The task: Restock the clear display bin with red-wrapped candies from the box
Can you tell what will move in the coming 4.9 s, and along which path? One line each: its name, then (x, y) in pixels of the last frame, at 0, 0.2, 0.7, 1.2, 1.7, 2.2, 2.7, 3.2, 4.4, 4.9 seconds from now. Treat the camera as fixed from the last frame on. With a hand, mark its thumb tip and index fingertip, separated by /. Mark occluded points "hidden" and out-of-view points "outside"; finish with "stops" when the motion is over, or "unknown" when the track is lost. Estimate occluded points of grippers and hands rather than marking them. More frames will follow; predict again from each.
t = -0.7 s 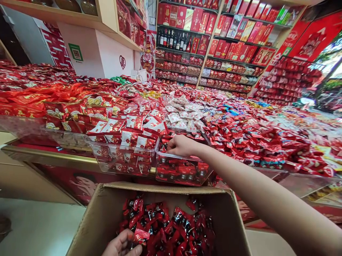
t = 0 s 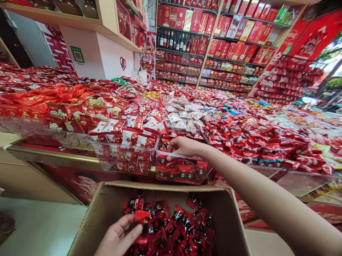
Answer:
red-wrapped candy: (142, 223) (142, 200) (147, 194) (154, 190) (153, 190) (148, 199) (150, 196) (148, 200) (155, 195) (165, 197)
left hand: (143, 221)/(142, 214) (144, 200)/(143, 192) (147, 192)/(154, 183) (155, 191)/(166, 171) (152, 195)/(161, 174) (149, 201)/(158, 175) (149, 199)/(156, 170) (148, 204)/(156, 174) (163, 200)/(153, 168) unknown
right hand: (170, 160)/(170, 156) (176, 165)/(175, 159) (179, 148)/(180, 148) (171, 153)/(171, 152) (167, 160)/(170, 157) (168, 155)/(171, 154) (167, 159)/(169, 157) (166, 161)/(170, 157) (166, 191)/(167, 187) (173, 240)/(168, 223)

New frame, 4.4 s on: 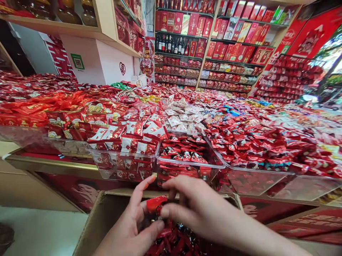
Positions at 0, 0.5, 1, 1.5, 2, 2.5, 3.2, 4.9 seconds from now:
red-wrapped candy: (157, 208) (168, 211) (180, 214) hidden hidden hidden hidden hidden
right hand: (169, 204)/(169, 199) outside/(172, 238) (195, 210)/(183, 199) (185, 159)/(182, 156) (184, 169)/(182, 164) (180, 168)/(180, 167) (192, 164)/(191, 166) (181, 172)/(176, 169)

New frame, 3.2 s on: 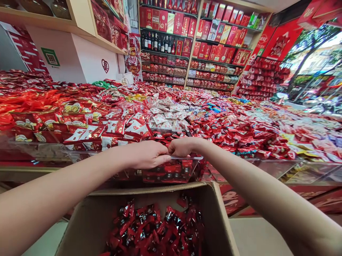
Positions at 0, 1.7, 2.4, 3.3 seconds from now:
left hand: (171, 158)/(165, 163) (110, 236)/(120, 234) (157, 156)/(156, 160) (156, 156)/(164, 157)
right hand: (173, 159)/(172, 162) (162, 167)/(159, 165) (164, 157)/(160, 159) (159, 159)/(158, 162)

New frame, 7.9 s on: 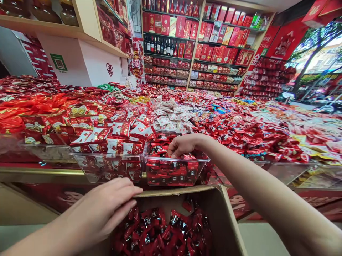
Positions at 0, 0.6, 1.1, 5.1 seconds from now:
left hand: (134, 204)/(143, 199) (145, 187)/(154, 185) (142, 212)/(151, 212) unknown
right hand: (174, 158)/(172, 160) (177, 158)/(171, 164) (165, 165)/(164, 165) (180, 157)/(177, 159)

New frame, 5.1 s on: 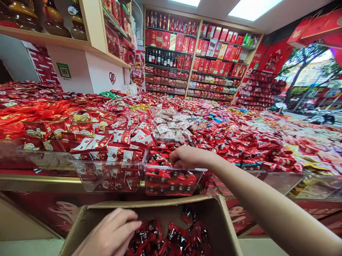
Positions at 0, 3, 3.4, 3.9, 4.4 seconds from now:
right hand: (179, 165)/(176, 168) (182, 162)/(181, 163) (179, 165)/(178, 166) (185, 168)/(183, 172) (185, 168)/(182, 170)

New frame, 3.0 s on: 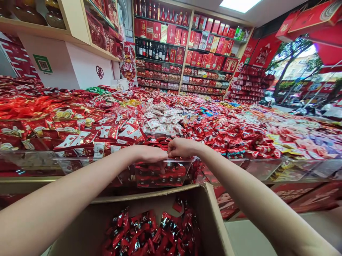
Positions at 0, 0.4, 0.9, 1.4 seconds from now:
right hand: (170, 156)/(169, 157) (167, 159)/(167, 160) (173, 161)/(171, 165) (173, 162)/(171, 164)

